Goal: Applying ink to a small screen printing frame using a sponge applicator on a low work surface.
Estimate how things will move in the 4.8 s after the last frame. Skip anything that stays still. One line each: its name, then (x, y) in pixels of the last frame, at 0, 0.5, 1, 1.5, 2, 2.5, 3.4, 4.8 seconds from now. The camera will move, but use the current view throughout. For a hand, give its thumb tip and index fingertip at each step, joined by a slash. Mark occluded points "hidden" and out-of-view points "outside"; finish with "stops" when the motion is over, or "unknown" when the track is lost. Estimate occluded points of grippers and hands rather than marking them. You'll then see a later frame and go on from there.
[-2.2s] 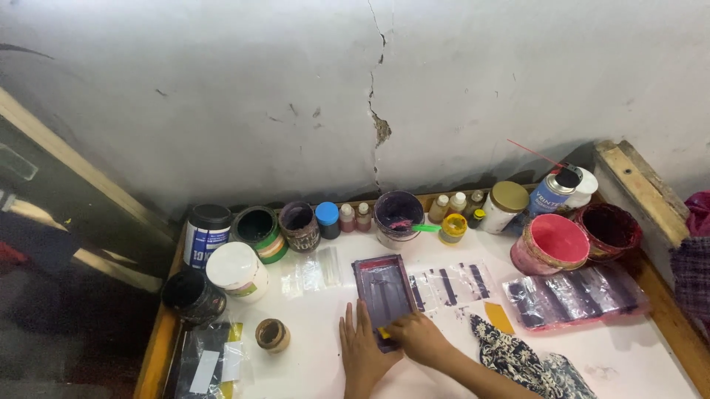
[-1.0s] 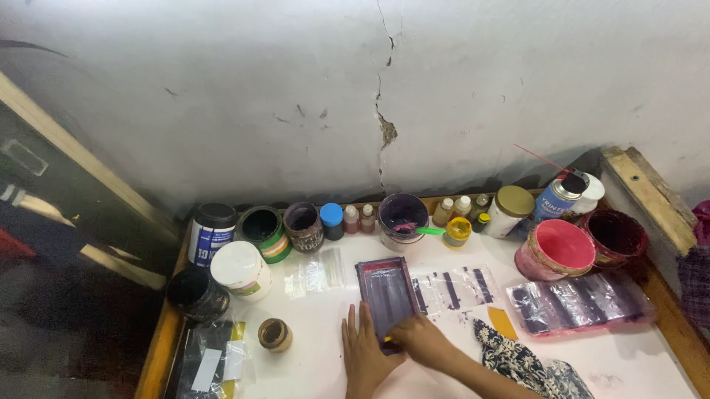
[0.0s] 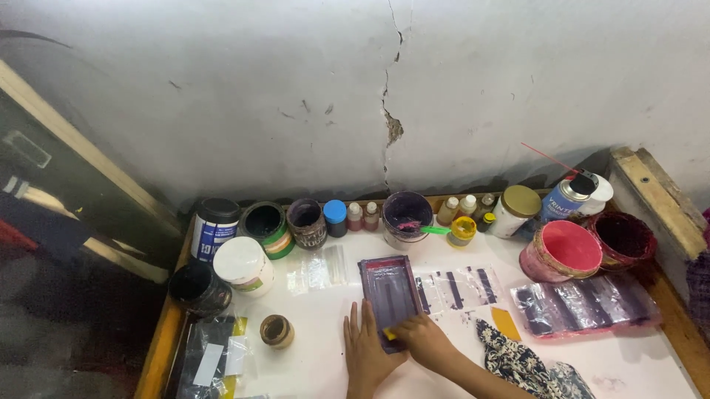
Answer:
yellow sponge applicator: (390, 332) (381, 278) (389, 328) (380, 278) (381, 307) (390, 297) (397, 330) (380, 285)
left hand: (407, 355)/(367, 305) (415, 353)/(365, 304) (408, 355)/(365, 305) (414, 353)/(365, 304) (414, 354)/(366, 304) (415, 353)/(366, 305) (413, 355)/(365, 303) (373, 309)/(368, 280)
right hand: (403, 340)/(392, 331) (389, 283)/(382, 280) (401, 341)/(389, 325) (387, 283)/(381, 280) (390, 314)/(381, 303) (392, 300)/(392, 299) (408, 342)/(398, 327) (386, 291)/(380, 282)

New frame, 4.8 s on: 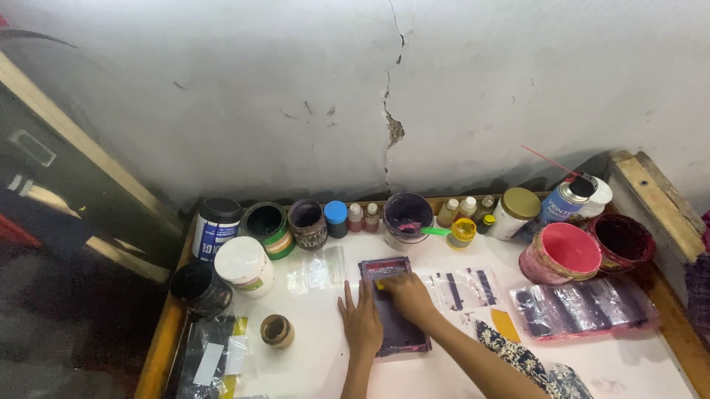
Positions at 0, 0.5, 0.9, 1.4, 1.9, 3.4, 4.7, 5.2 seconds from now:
yellow sponge applicator: (380, 285) (391, 334) (383, 272) (387, 308) (391, 299) (383, 281) (389, 300) (395, 343)
right hand: (387, 290)/(381, 281) (401, 341)/(392, 332) (393, 277)/(384, 271) (395, 316)/(388, 302) (398, 305)/(392, 300) (391, 285)/(384, 274) (398, 309)/(391, 296) (407, 347)/(397, 342)

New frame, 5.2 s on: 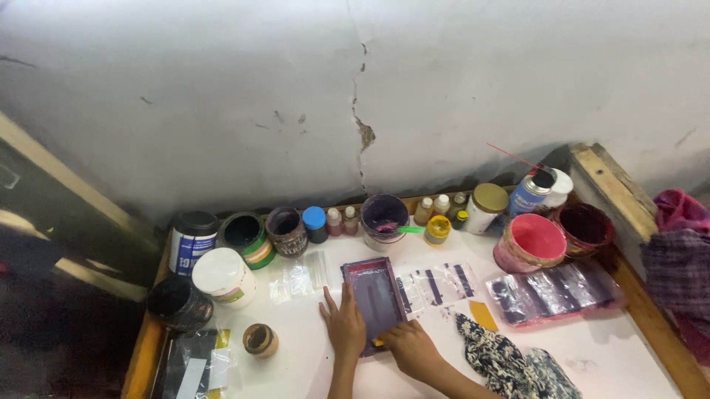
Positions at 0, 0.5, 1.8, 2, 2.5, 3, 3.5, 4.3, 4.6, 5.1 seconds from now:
small purple screen printing frame: (375, 304) (377, 303) (374, 298) (358, 307) (321, 348) (275, 368) (308, 333) stops
yellow sponge applicator: (379, 341) (384, 341) (372, 342) (358, 352) (339, 387) (316, 391) (321, 384) stops
clear plastic sheet with purple stripes: (434, 286) (434, 286) (434, 286) (434, 286) (434, 286) (434, 286) (426, 290) (427, 288) (428, 289) (443, 273)
left hand: (356, 307)/(350, 283) (363, 314)/(344, 304) (349, 316)/(342, 308) (332, 326)/(324, 319) (300, 369)/(291, 359) (277, 390)/(261, 383) (361, 321)/(355, 308) (368, 291)/(367, 287) (368, 288)/(368, 289) (381, 282)/(380, 280)
right hand: (391, 345)/(381, 340) (422, 319)/(425, 297) (461, 312)/(482, 291) (462, 311)/(479, 288) (362, 362)/(356, 343) (325, 363)/(323, 343) (442, 287)/(440, 275) (474, 266)/(473, 264) (477, 267)/(476, 264) (502, 273)/(500, 257)

